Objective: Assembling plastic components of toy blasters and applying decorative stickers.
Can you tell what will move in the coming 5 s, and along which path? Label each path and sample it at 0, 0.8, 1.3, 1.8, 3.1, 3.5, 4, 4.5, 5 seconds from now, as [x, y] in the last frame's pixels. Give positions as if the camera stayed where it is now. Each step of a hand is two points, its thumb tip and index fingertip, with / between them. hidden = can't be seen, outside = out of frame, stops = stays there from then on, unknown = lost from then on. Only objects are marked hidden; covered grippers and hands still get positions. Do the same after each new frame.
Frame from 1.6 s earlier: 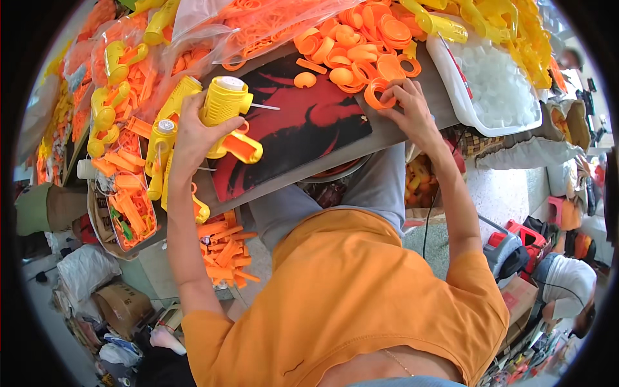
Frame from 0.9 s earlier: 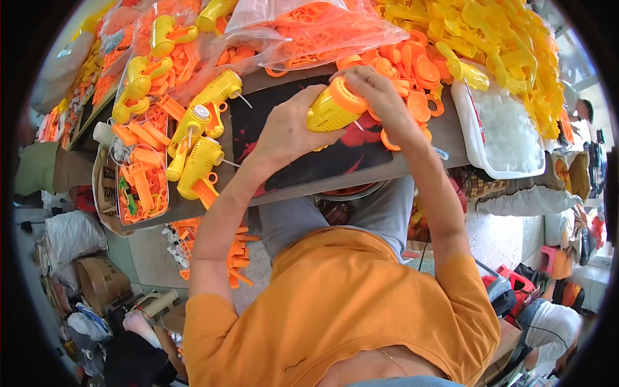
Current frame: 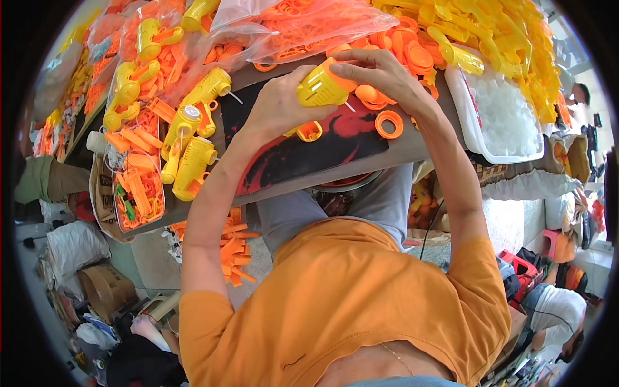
yellow toy blaster: [319, 91] [321, 144] [252, 156] [294, 99] [284, 123] [301, 121] [319, 130] [337, 150] [240, 149]
orange muzzle ring: [339, 74] [343, 141] [225, 119] [268, 68] hidden hidden hidden hidden [254, 193]
large orange dome cap: hidden hidden hidden hidden hidden hidden [331, 118] [279, 126] [228, 137]
small orange oval cap: [366, 93] [366, 93] [366, 93] [366, 93] [366, 93] [366, 93] [366, 93] [366, 93] [326, 95]
left hand: [335, 112]/[322, 74] [328, 161]/[342, 115] [226, 142]/[257, 122] [272, 91]/[276, 76] [298, 139]/[271, 107] [315, 142]/[294, 106] [340, 144]/[321, 97] [346, 162]/[342, 122] [261, 153]/[220, 128]
right hand: [336, 71]/[335, 61] [316, 95]/[309, 112] [334, 75]/[336, 71] [314, 114]/[315, 108] [395, 95]/[403, 88] [420, 77]/[417, 76] [338, 97]/[335, 93] [320, 112]/[319, 117] [328, 88]/[346, 86]

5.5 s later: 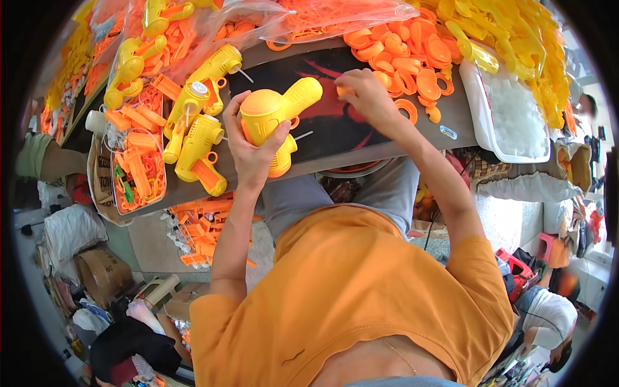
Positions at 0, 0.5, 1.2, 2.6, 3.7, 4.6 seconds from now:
yellow toy blaster: [274, 120] [302, 116] [299, 123] [256, 146] [303, 125] [310, 108]
orange muzzle ring: [280, 170] hidden hidden hidden [283, 87] [295, 77]
large orange dome cap: [261, 103] [292, 103] [285, 107] [277, 174] hidden hidden
small orange oval cap: [343, 91] [358, 93] [360, 103] [317, 138] [360, 136] [356, 153]
small thin orange ring: hidden hidden hidden hidden [336, 84] [323, 97]
left hand: [288, 122]/[249, 93] [314, 129]/[277, 85] [311, 138]/[276, 88] [237, 133]/[242, 118] [310, 115]/[289, 92] [314, 89]/[288, 64]
right hand: [344, 95]/[339, 79] [358, 108]/[346, 77] [353, 125]/[339, 88] outside [342, 92]/[329, 69] [333, 102]/[322, 82]

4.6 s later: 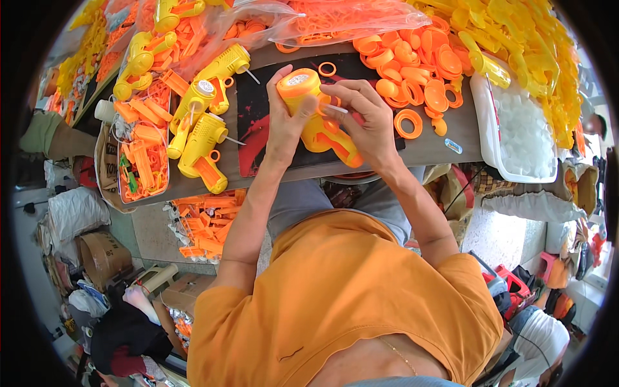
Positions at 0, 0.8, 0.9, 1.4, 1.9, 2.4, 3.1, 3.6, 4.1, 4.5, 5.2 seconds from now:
yellow toy blaster: [311, 114] [314, 117] [307, 121] [326, 109] [323, 111] [322, 112] [336, 115] [339, 113] [340, 113] [353, 115] [345, 119]
orange muzzle ring: [298, 82] [306, 92] [300, 100] [348, 101] [354, 105] [355, 106] [366, 108] [372, 109] [374, 109] [387, 112] hidden
small orange oval cap: [355, 162] [344, 176] [337, 183] [298, 167] [300, 165] [301, 166] [326, 165] [316, 166] [317, 165] [326, 164] [326, 164]
small thin orange ring: [324, 104] hidden hidden hidden [342, 126] [343, 127] hidden hidden [362, 128] [374, 131] hidden
orange oval frame: hidden hidden hidden hidden hidden hidden [345, 106] [324, 112] [326, 109] [340, 110] hidden
blue oval sticker: [453, 146] [453, 146] [453, 146] [453, 146] [453, 146] [453, 146] [453, 146] [453, 146] [451, 147] [421, 122] [354, 109]
left hand: [316, 95]/[292, 68] [329, 113]/[290, 76] [324, 116]/[284, 80] [333, 131]/[332, 75] [314, 127]/[316, 95] [317, 126]/[317, 95] [330, 123]/[322, 95] [313, 108]/[312, 98] [317, 107]/[317, 97] [335, 118]/[334, 103] [339, 115]/[337, 105]
right hand: [334, 109]/[324, 88] [330, 115]/[321, 88] [326, 121]/[319, 93] [337, 114]/[347, 88] [346, 37]/[344, 30] [342, 37]/[341, 31] [340, 106]/[343, 100] [376, 114]/[382, 112] [458, 152]/[462, 162] [431, 131]/[430, 137] [367, 111]/[376, 110]

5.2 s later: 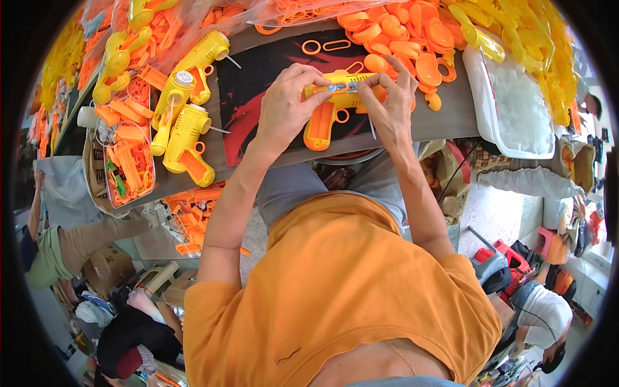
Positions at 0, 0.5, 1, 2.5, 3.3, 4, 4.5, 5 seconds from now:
yellow toy blaster: [334, 98] [332, 95] [331, 95] [340, 98] [296, 89] [307, 100] [303, 100] [329, 86]
large orange dome cap: hidden hidden hidden hidden [306, 68] [320, 79] [327, 85] [355, 78]
small orange oval cap: [316, 146] [317, 146] [317, 146] [318, 149] [346, 114] [353, 126] [345, 131] [365, 124]
small thin orange ring: hidden hidden hidden [366, 111] [280, 131] [290, 122] [281, 127] [303, 109]
orange oval frame: [337, 45] [337, 45] [337, 45] [337, 45] [334, 47] [311, 77] [305, 89] [334, 75]
blue oval sticker: [342, 87] [328, 89] [328, 89] [327, 91] hidden hidden hidden hidden
left hand: [327, 94]/[324, 83] [323, 99]/[325, 82] [323, 99]/[325, 82] [314, 106]/[333, 88] [294, 107]/[278, 61] [292, 78]/[300, 73] [296, 96]/[296, 80] [327, 76]/[325, 56]
right hand: [357, 88]/[365, 87] [352, 100]/[340, 87] [363, 107]/[340, 89] [341, 85]/[344, 75] [340, 51]/[335, 43] [306, 82]/[308, 77] [380, 76]/[392, 62] [434, 63]/[451, 56]

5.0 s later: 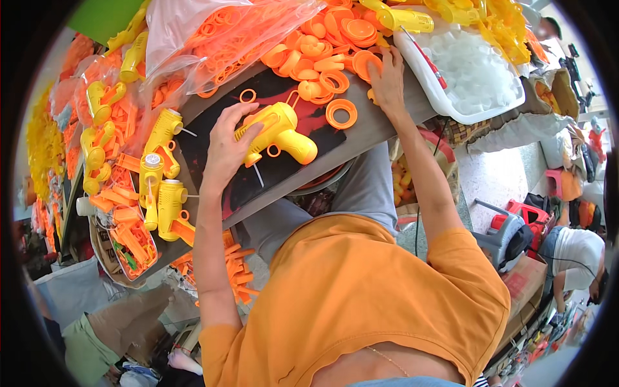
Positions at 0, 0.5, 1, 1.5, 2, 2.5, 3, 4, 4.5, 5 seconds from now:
yellow toy blaster: [271, 130] [275, 131] [261, 138] stops
small clear plastic bag: hidden [173, 77] [168, 85] [180, 83] [168, 94] [167, 91] [168, 93] [174, 90] [175, 86] [172, 91]
left hand: [261, 124]/[255, 106] [282, 115]/[280, 97] [155, 99]/[150, 93] [177, 105]/[178, 96] [157, 91]/[153, 89] [157, 102]/[152, 93] stops
right hand: [364, 63]/[379, 48] [366, 70]/[379, 54] [364, 66]/[374, 53] [346, 69]/[351, 53] [178, 80]/[171, 77] [182, 88]/[184, 81] [175, 84]/[177, 81] [184, 76]/[185, 76] [186, 74]/[187, 73] [182, 76]/[178, 73]

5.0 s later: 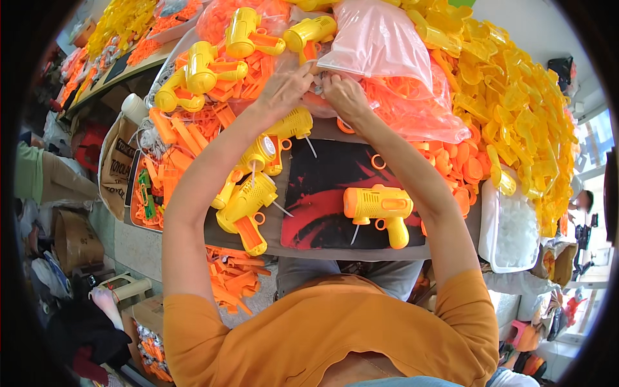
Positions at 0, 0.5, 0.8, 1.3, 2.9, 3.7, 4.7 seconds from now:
orange muzzle ring: [349, 202] [349, 202] [349, 202] [349, 202] [356, 217] hidden hidden
small thin orange ring: [361, 222] [361, 222] [361, 222] [361, 222] [369, 233] hidden hidden
bunch of blue and white stickers: [319, 84] [342, 94] [363, 136] [343, 162] stops
blue oval sticker: hidden hidden hidden hidden [388, 190] [392, 202] [382, 207]
small clear plastic bag: [314, 92] [318, 95] [337, 98] [319, 107] hidden hidden hidden
left hand: [299, 86]/[306, 78] [299, 101]/[307, 85] [316, 122]/[316, 112] [318, 200]/[317, 190] [366, 224]/[367, 197] [371, 211]/[369, 198] [371, 212]/[371, 200]
right hand: [332, 89]/[331, 82] [347, 93]/[339, 77] [371, 138]/[357, 119] [375, 162]/[368, 148] [403, 197]/[398, 195] [406, 203]/[405, 208] [396, 219]/[399, 210]

